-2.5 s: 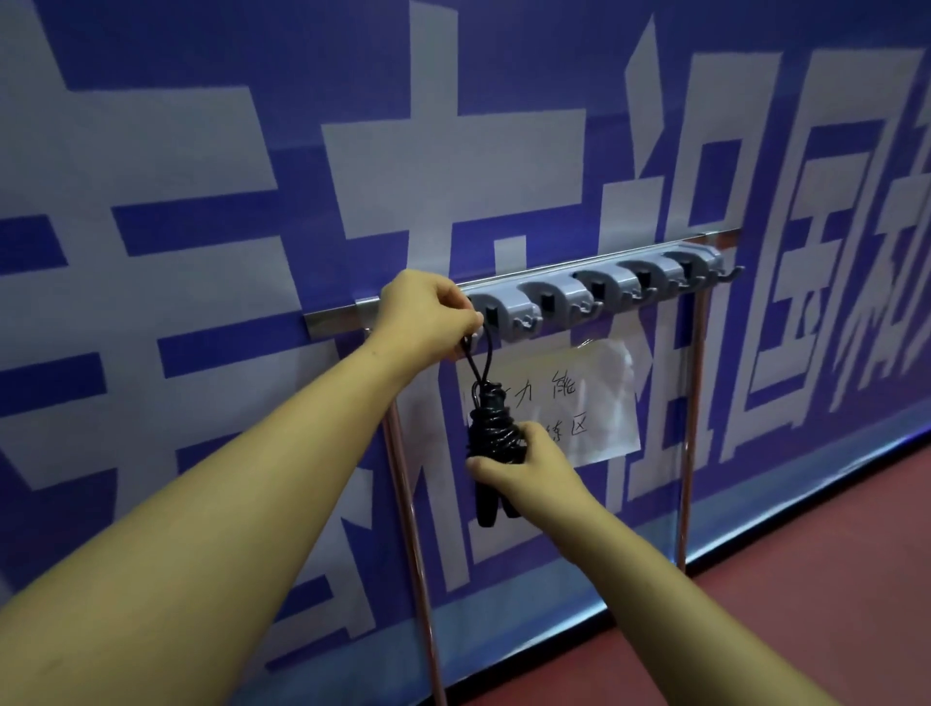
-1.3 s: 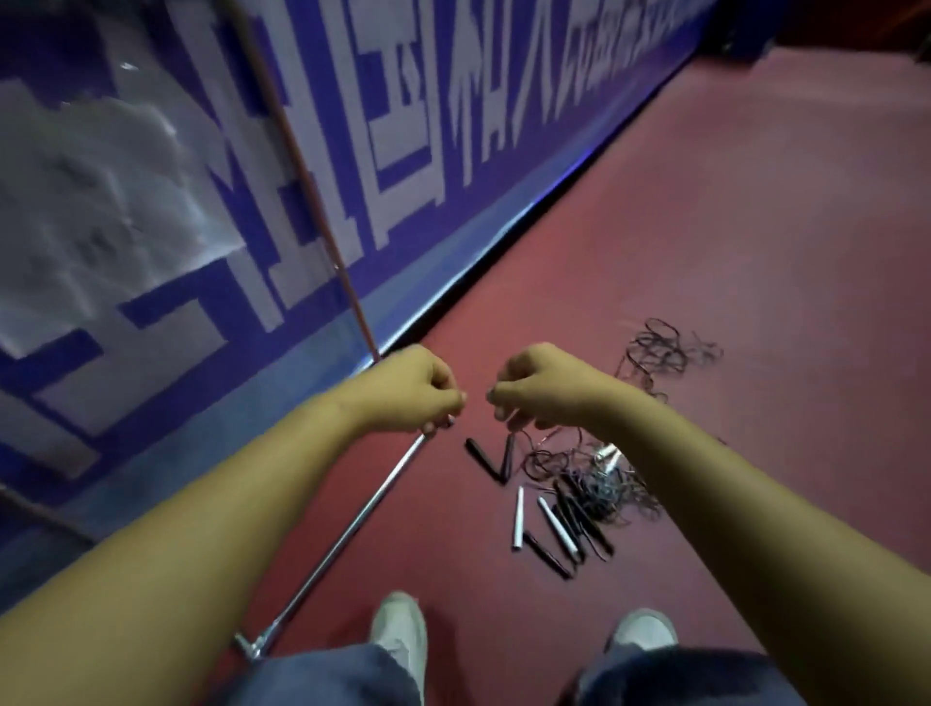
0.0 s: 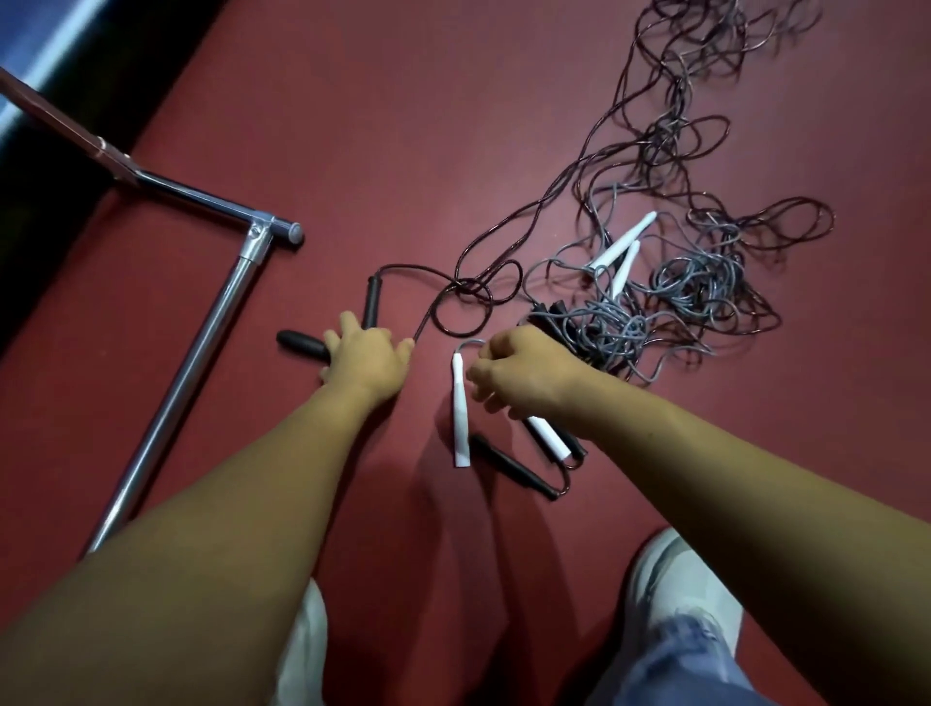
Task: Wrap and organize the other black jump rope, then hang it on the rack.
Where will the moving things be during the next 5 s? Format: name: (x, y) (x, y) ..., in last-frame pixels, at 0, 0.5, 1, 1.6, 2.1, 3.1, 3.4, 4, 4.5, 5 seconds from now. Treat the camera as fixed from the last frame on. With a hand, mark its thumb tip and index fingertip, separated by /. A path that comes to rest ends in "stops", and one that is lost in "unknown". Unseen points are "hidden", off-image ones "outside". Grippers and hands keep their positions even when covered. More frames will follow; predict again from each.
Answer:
black jump rope: (349, 332) (379, 350) (403, 489) hidden hidden hidden hidden hidden hidden hidden
left hand: (410, 345)/(390, 357) (398, 372)/(389, 387) (490, 278)/(541, 377) unknown
right hand: (480, 371)/(477, 388) (454, 389)/(456, 405) (398, 245)/(356, 322) unknown

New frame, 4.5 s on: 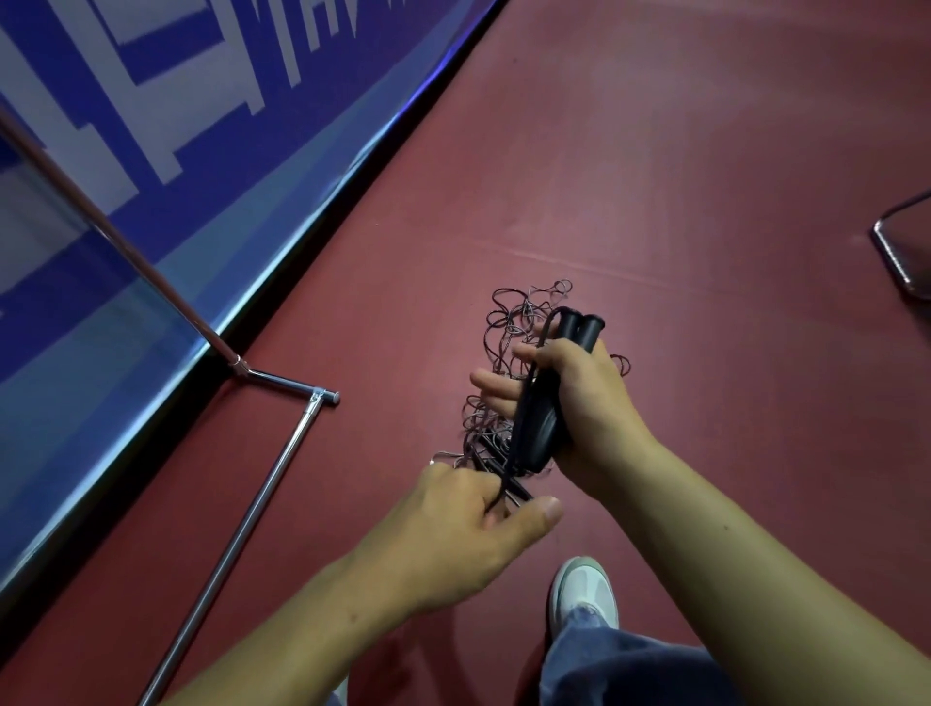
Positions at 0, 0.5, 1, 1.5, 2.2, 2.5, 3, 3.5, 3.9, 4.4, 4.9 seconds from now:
black jump rope: (550, 390) (517, 387) (517, 377) (563, 368) (437, 541) (425, 554) (495, 437) (424, 553) (485, 442) (522, 438) (460, 533)
left hand: (556, 500)/(475, 525) (562, 463)/(524, 485) (532, 457)/(534, 451) (501, 528)/(464, 534) (411, 434)/(414, 424) (439, 450)/(439, 447) (461, 534)/(436, 547) (427, 482)/(441, 479) (473, 434)/(428, 499) (475, 533)/(459, 521) (456, 478)/(430, 481)
right hand: (528, 357)/(530, 328) (482, 348)/(468, 329) (466, 398)/(472, 393) (541, 393)/(543, 397) (421, 473)/(435, 596) (388, 694)/(440, 612) (505, 472)/(495, 439) (437, 558)/(437, 549) (463, 493)/(462, 410) (473, 462)/(520, 448) (451, 595)/(457, 553)

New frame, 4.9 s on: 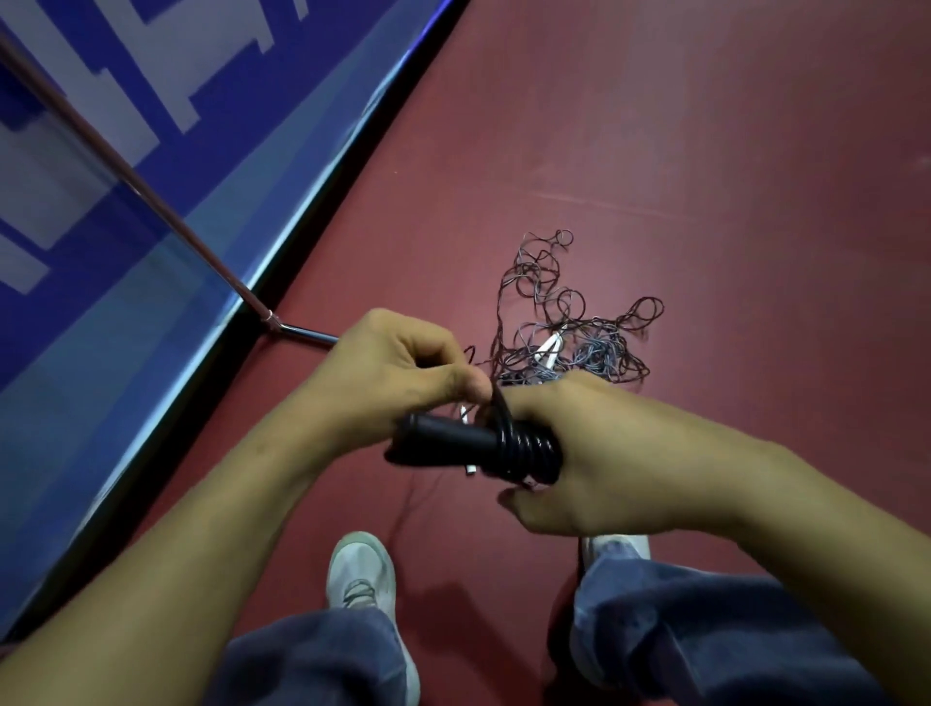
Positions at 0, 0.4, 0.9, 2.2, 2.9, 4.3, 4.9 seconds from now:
black jump rope: (509, 448) (558, 323) (518, 476) (496, 428) (548, 425) (535, 479) (558, 365)
left hand: (502, 398)/(477, 400) (516, 395)/(506, 456) (496, 402)/(483, 391) (510, 383)/(484, 401) (521, 420)/(507, 417) (492, 421)/(475, 422) (484, 440)/(459, 466)
right hand: (502, 505)/(507, 466) (534, 352)/(535, 317) (540, 483)/(482, 464) (488, 483)/(506, 424) (570, 441)/(536, 411) (559, 506)/(497, 480) (559, 390)/(532, 336)

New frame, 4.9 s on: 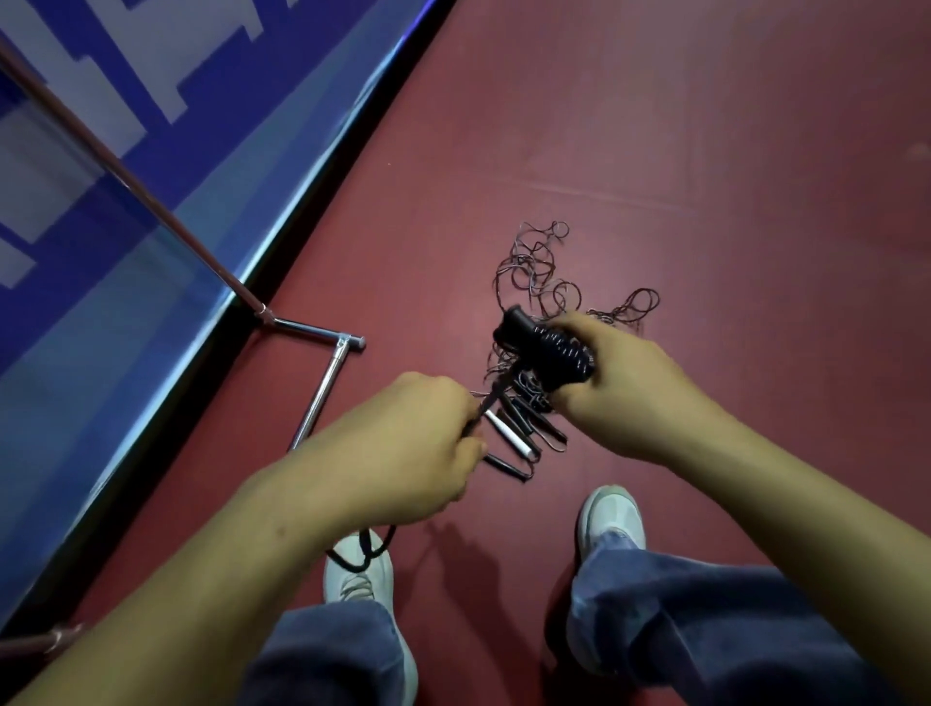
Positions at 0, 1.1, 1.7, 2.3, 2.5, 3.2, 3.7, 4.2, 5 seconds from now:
black jump rope: (553, 357) (563, 343) (617, 284) (572, 310) (602, 300) (527, 465) (544, 393) (531, 375) (544, 362)
left hand: (479, 433)/(454, 459) (487, 396)/(497, 416) (397, 413)/(402, 417) (545, 370)/(553, 350) (515, 372)/(514, 411) (478, 375)/(468, 391) (483, 358)/(470, 403) (525, 402)/(481, 437) (453, 350)/(457, 382)
right hand: (554, 382)/(527, 328) (554, 411)/(511, 316) (600, 339)/(587, 273) (558, 354)/(556, 317) (592, 348)/(578, 289) (530, 488)/(476, 430) (535, 463)/(503, 380) (504, 393)/(513, 367) (521, 339)/(509, 316)

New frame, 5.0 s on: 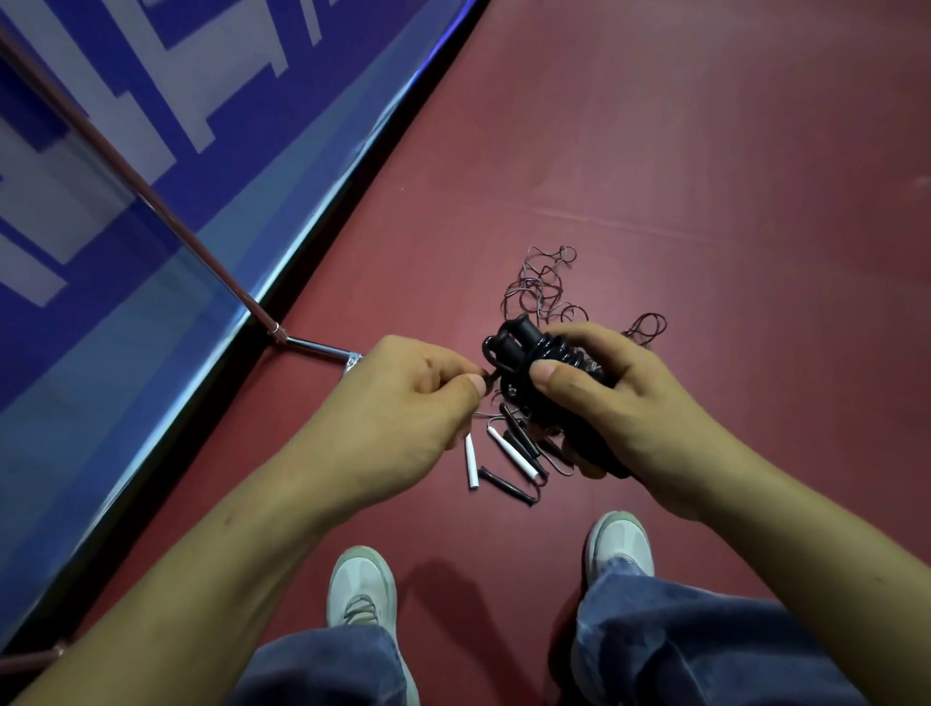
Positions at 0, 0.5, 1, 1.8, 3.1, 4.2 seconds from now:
black jump rope: (556, 390) (562, 395) (564, 390) (566, 389) (575, 417) (581, 453)
left hand: (468, 377)/(471, 407) (431, 410)/(498, 361) (455, 329)/(478, 310) (496, 342)/(508, 283) (508, 347)/(518, 342) (521, 396)/(572, 371)
right hand: (535, 368)/(523, 345) (548, 358)/(523, 365) (549, 352)/(523, 365) (540, 340)/(520, 355) (524, 355)/(523, 388) (525, 381)/(513, 405)

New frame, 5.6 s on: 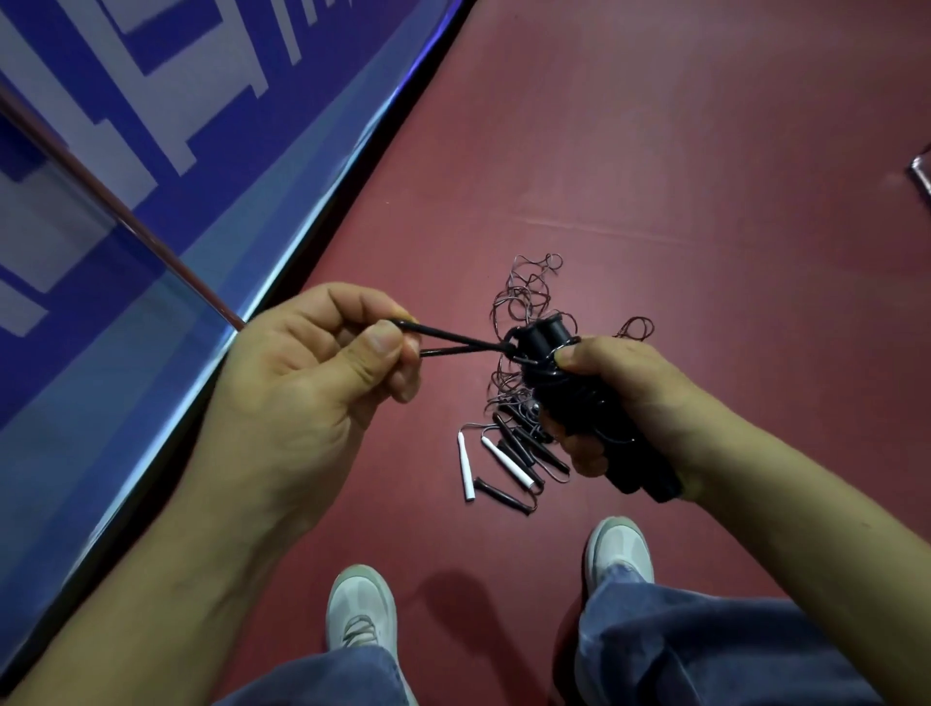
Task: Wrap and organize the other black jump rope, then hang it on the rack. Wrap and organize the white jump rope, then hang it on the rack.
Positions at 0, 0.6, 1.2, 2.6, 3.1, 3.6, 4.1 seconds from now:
black jump rope: (585, 403) (478, 468) (205, 436) hidden hidden hidden hidden
left hand: (399, 337)/(408, 325) (345, 267)/(365, 268) outside unknown
right hand: (559, 358)/(540, 382) (441, 441)/(433, 444) (161, 472)/(170, 339) unknown

